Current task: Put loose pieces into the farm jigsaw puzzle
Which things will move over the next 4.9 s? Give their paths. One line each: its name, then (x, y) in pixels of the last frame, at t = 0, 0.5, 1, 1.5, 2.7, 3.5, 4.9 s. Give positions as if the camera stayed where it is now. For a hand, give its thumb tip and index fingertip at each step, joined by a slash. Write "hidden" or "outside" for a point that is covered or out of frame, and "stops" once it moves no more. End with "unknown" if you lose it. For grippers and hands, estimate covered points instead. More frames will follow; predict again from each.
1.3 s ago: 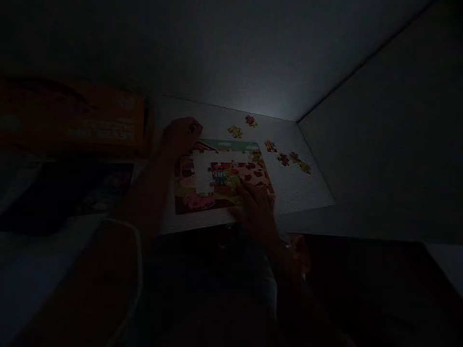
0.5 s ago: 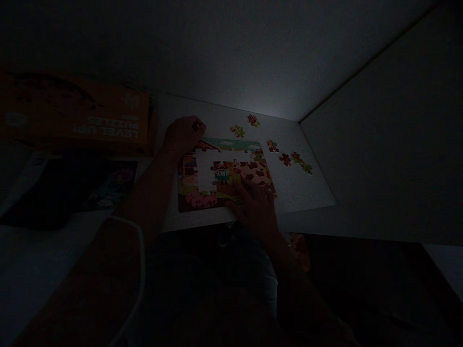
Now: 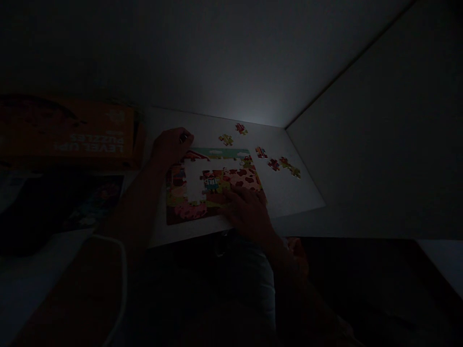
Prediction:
red puzzle piece with barn window: (242, 129) (242, 129) (242, 129) (240, 131) (194, 163) (192, 164) (209, 166)
left hand: (192, 138)/(190, 140) (193, 138)/(190, 141) (192, 138)/(189, 142) (192, 138)/(190, 142) (183, 120)/(189, 136) (185, 120)/(190, 136) (186, 122)/(191, 137)
right hand: (221, 209)/(220, 192) (272, 172)/(274, 163) (248, 141)/(252, 137) (238, 133)/(244, 132) (206, 172)/(193, 171) (201, 175)/(195, 168) (220, 166)/(217, 166)

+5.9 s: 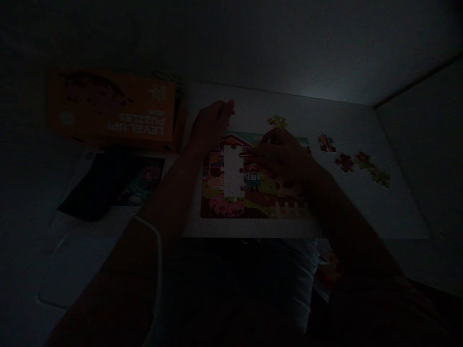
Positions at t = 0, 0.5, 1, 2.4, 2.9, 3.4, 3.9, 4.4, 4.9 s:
orange puzzle piece with white stripe: (327, 143) (327, 143) (327, 143) (330, 141) (299, 127) (270, 141) (270, 138) (281, 131) (284, 153)
right hand: (255, 158)/(248, 151) (252, 159)/(248, 151) (254, 158)/(251, 153) (323, 149)/(335, 140) (298, 132)/(292, 122) (271, 159)/(272, 135) (268, 159)/(266, 127) (270, 166)/(280, 123) (268, 176)/(279, 141)

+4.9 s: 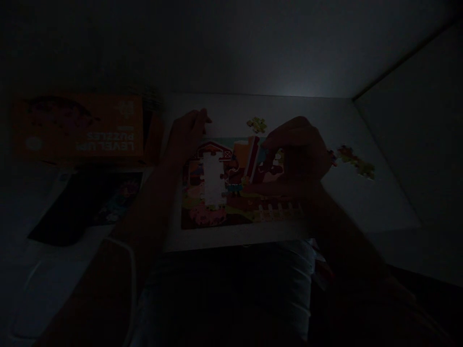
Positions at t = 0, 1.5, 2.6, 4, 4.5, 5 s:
orange puzzle piece with white stripe: (250, 159) hidden (211, 158) stops
dark red puzzle piece: hidden hidden hidden (329, 155) (316, 148) (226, 164)
right hand: (242, 182)/(249, 146) (234, 167)/(229, 153) (221, 189)/(203, 170) (330, 164)/(333, 158) (310, 160)/(320, 145) (233, 176)/(224, 161)

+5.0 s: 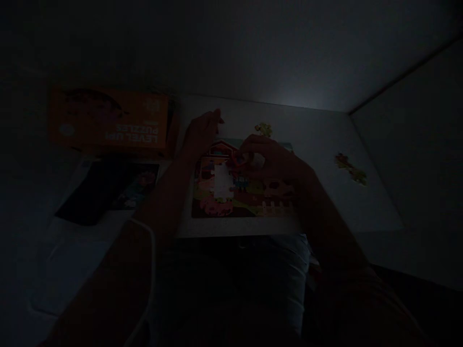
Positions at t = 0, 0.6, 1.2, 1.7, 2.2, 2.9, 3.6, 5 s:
dark red puzzle piece: (236, 162) (233, 166) (223, 172) stops
green puzzle piece with dark markings: (358, 175) (358, 175) (358, 175) (358, 175) (358, 175) (358, 175) hidden (251, 155)
right hand: (241, 173)/(234, 159) (237, 177)/(234, 160) (231, 180)/(220, 175) (228, 180)/(219, 176) (230, 182)/(219, 177) (230, 181)/(219, 176) (347, 125)/(338, 118) (247, 170)/(252, 149)

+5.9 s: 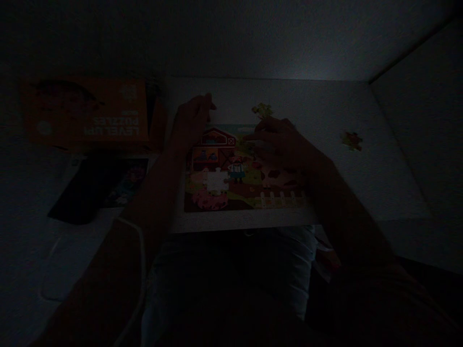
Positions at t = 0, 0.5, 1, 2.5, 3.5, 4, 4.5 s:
green puzzle piece with dark markings: (247, 145) (248, 143) (253, 141) (272, 140) (274, 142) stops
right hand: (252, 152)/(243, 142) (244, 162)/(240, 142) (258, 154)/(255, 141) (270, 148)/(268, 135) (273, 146)/(276, 119) (272, 146)/(275, 119) (370, 112)/(371, 109)

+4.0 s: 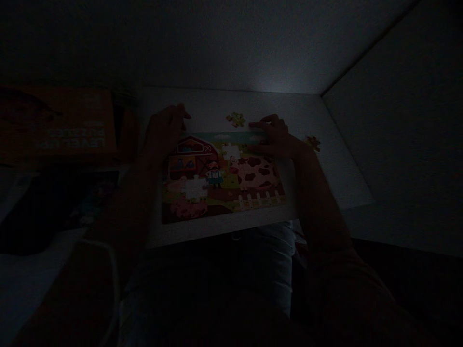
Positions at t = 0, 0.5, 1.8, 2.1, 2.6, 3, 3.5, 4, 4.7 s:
brown and yellow-green puzzle piece: (313, 144) (313, 144) (232, 146) (233, 147) (228, 151) (213, 167) (200, 190) stops
right hand: (246, 152)/(248, 127) (320, 121)/(321, 118) (236, 158)/(237, 134) (236, 159)/(238, 135) (229, 166)/(231, 142) (216, 176)/(216, 153) (203, 201)/(202, 178) (196, 228)/(183, 199) (232, 129)/(243, 118)

